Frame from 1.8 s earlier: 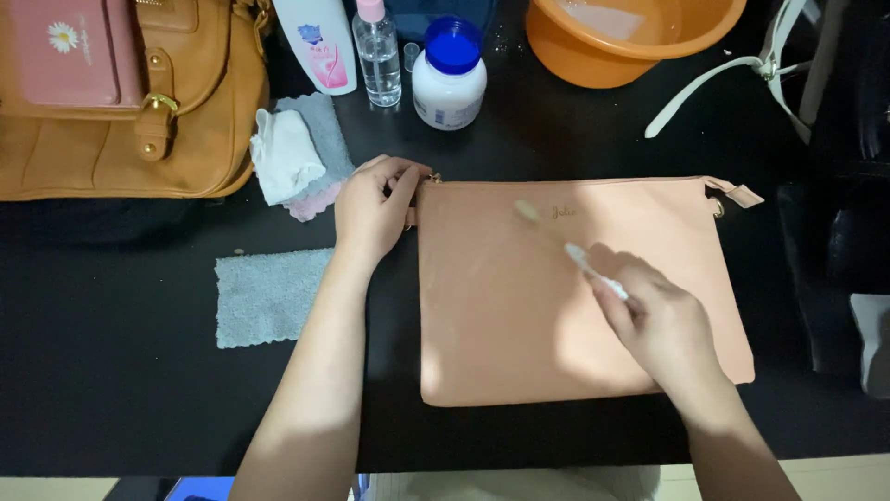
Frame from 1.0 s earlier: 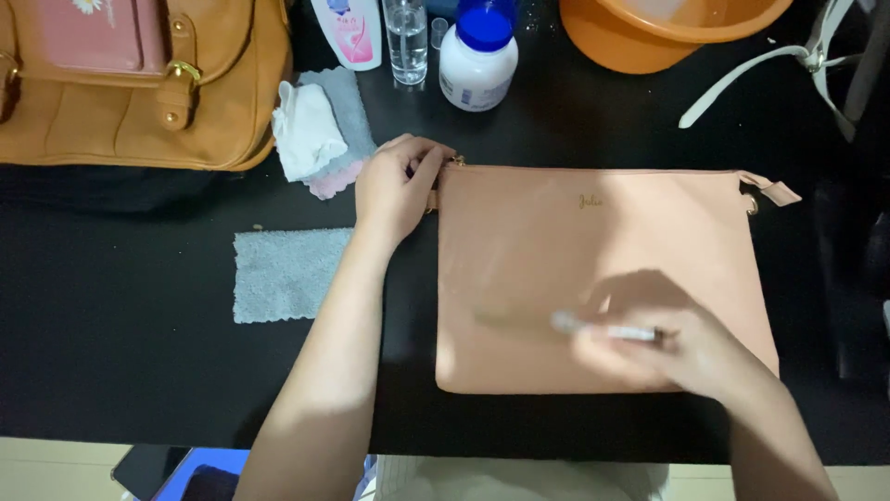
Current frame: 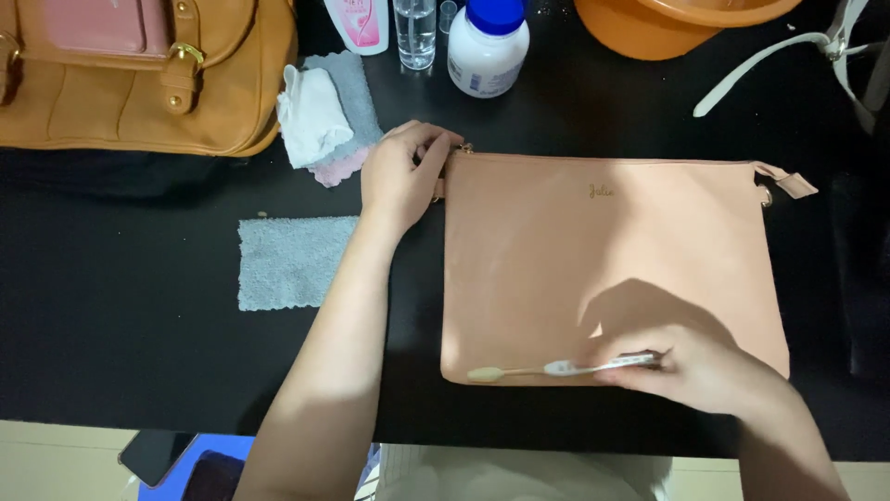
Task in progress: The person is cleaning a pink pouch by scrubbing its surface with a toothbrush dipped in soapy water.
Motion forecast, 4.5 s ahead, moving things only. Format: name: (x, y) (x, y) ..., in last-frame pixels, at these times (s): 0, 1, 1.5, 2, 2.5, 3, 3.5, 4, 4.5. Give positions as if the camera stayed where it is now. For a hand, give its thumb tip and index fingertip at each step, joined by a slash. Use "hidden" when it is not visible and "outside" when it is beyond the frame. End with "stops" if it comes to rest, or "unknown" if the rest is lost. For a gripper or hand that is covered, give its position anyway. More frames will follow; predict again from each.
white and beige toothbrush: (563, 369) (532, 240) (531, 206) (576, 259) (571, 312) (570, 364) (545, 310) (530, 263) (534, 326)
left hand: (444, 133)/(461, 144) (435, 122)/(455, 127) (432, 127)/(455, 130) (437, 130)/(457, 138) stops
right hand: (608, 369)/(591, 359) (554, 258)/(548, 249) (570, 226)/(560, 212) (611, 298)/(601, 283) (607, 352)/(585, 336) (617, 368)/(591, 352) (586, 329)/(592, 326) (581, 282)/(572, 267) (577, 340)/(558, 332)

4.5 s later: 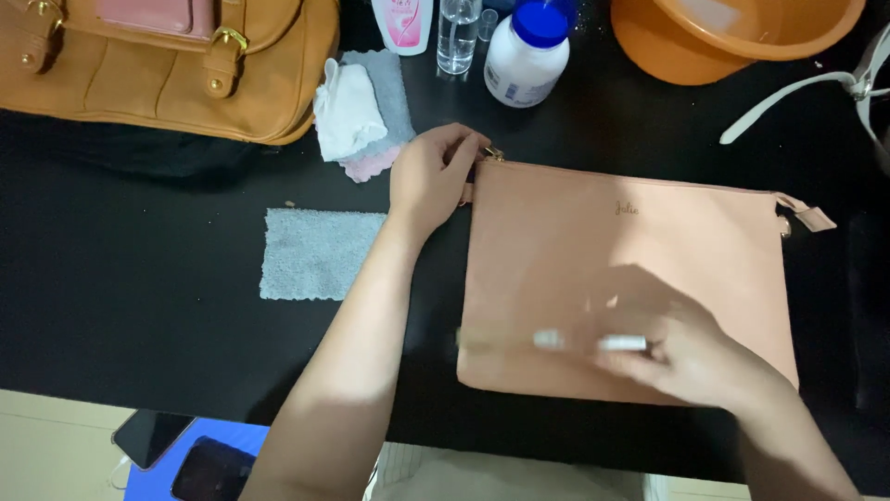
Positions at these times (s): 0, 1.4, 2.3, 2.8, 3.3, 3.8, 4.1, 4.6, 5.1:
white and beige toothbrush: (551, 340) (575, 193) (561, 192) (575, 275) (628, 264) (660, 262) (665, 262) (665, 269) (637, 277)
right hand: (594, 357)/(575, 347) (612, 222)/(595, 203) (594, 201)/(577, 190) (612, 311)/(594, 252) (644, 304)/(646, 271) (668, 302)/(662, 280) (669, 303)/(669, 271) (666, 318)/(670, 285) (650, 326)/(644, 300)

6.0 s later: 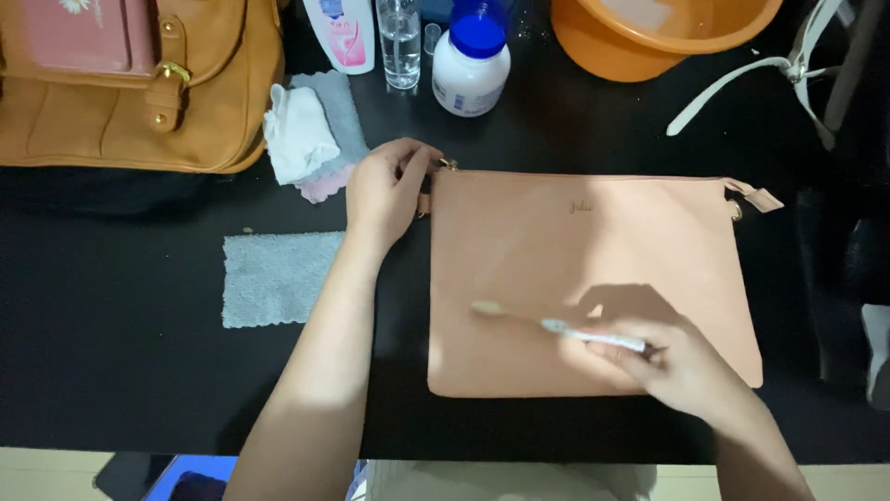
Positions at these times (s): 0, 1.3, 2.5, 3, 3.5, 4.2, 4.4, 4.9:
white and beige toothbrush: (558, 327) (561, 348) (585, 283) (618, 251) (630, 242) (544, 258) (529, 261) (511, 256)
right hand: (607, 345)/(588, 324) (601, 379)/(589, 381) (617, 334)/(605, 316) (632, 301)/(630, 289) (638, 284)/(638, 277) (578, 301)/(578, 284) (566, 297)/(548, 247) (567, 300)/(541, 253)

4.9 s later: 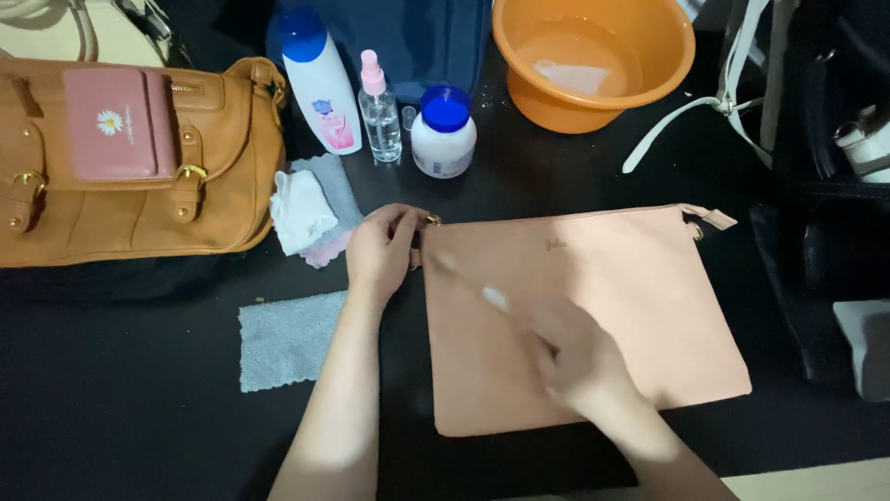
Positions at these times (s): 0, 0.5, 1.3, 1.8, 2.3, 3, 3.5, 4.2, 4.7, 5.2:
white and beige toothbrush: (496, 299) (608, 279) (600, 276) (601, 281) (579, 293) (623, 280) (612, 287) (596, 306) (594, 300) (565, 328)
right hand: (552, 333)/(523, 293) (628, 339)/(612, 283) (606, 328)/(595, 278) (607, 321)/(603, 284) (602, 324)/(591, 290) (628, 326)/(616, 291) (615, 334)/(604, 299) (608, 340)/(594, 308) (605, 345)/(589, 311) (590, 360)/(565, 326)

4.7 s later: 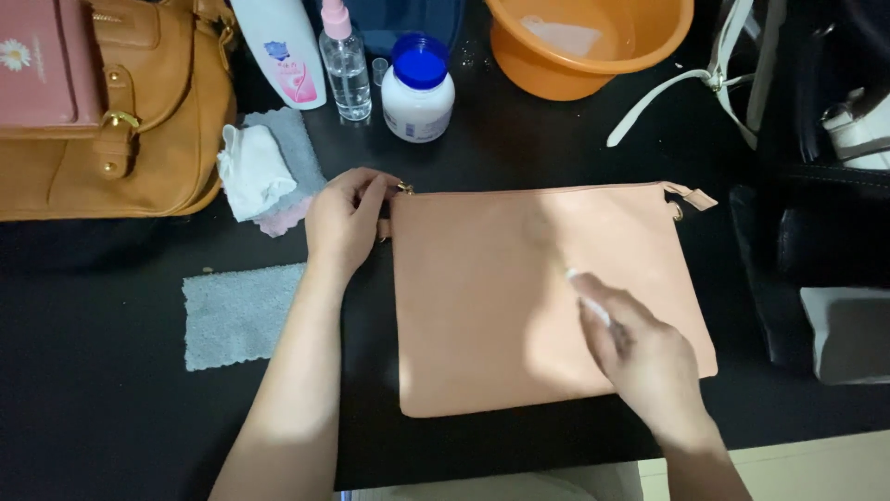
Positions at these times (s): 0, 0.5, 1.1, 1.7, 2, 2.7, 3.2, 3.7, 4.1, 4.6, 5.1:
white and beige toothbrush: (574, 278) (542, 307) (563, 280) (535, 331) (527, 341) (528, 340) (529, 362) (536, 369) (540, 349) (571, 284) (581, 277)
right hand: (582, 326)/(568, 289) (566, 340)/(542, 305) (580, 331)/(567, 305) (571, 352)/(552, 328) (564, 361)/(540, 341) (558, 358)/(539, 333) (562, 379)/(535, 359) (571, 389)/(540, 368) (573, 381)/(543, 351) (585, 326)/(575, 294) (586, 321)/(580, 285)

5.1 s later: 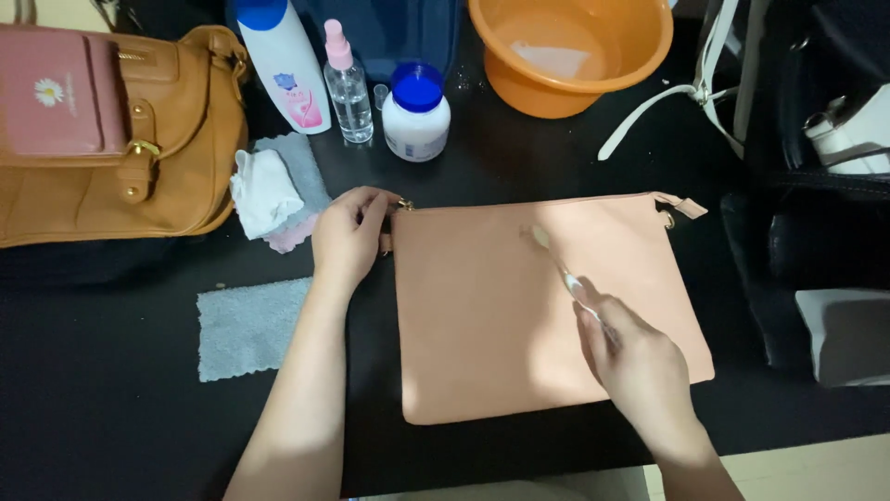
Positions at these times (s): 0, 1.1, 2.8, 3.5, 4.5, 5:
white and beige toothbrush: (573, 285) (541, 362) (618, 280) (625, 246) outside (637, 20)
left hand: (380, 195)/(400, 203) outside unknown
right hand: (579, 327)/(572, 292) (568, 370)/(550, 353) (623, 320)/(606, 276) (641, 265)/(623, 243) (661, 10)/(653, 4) (648, 70)/(644, 67)

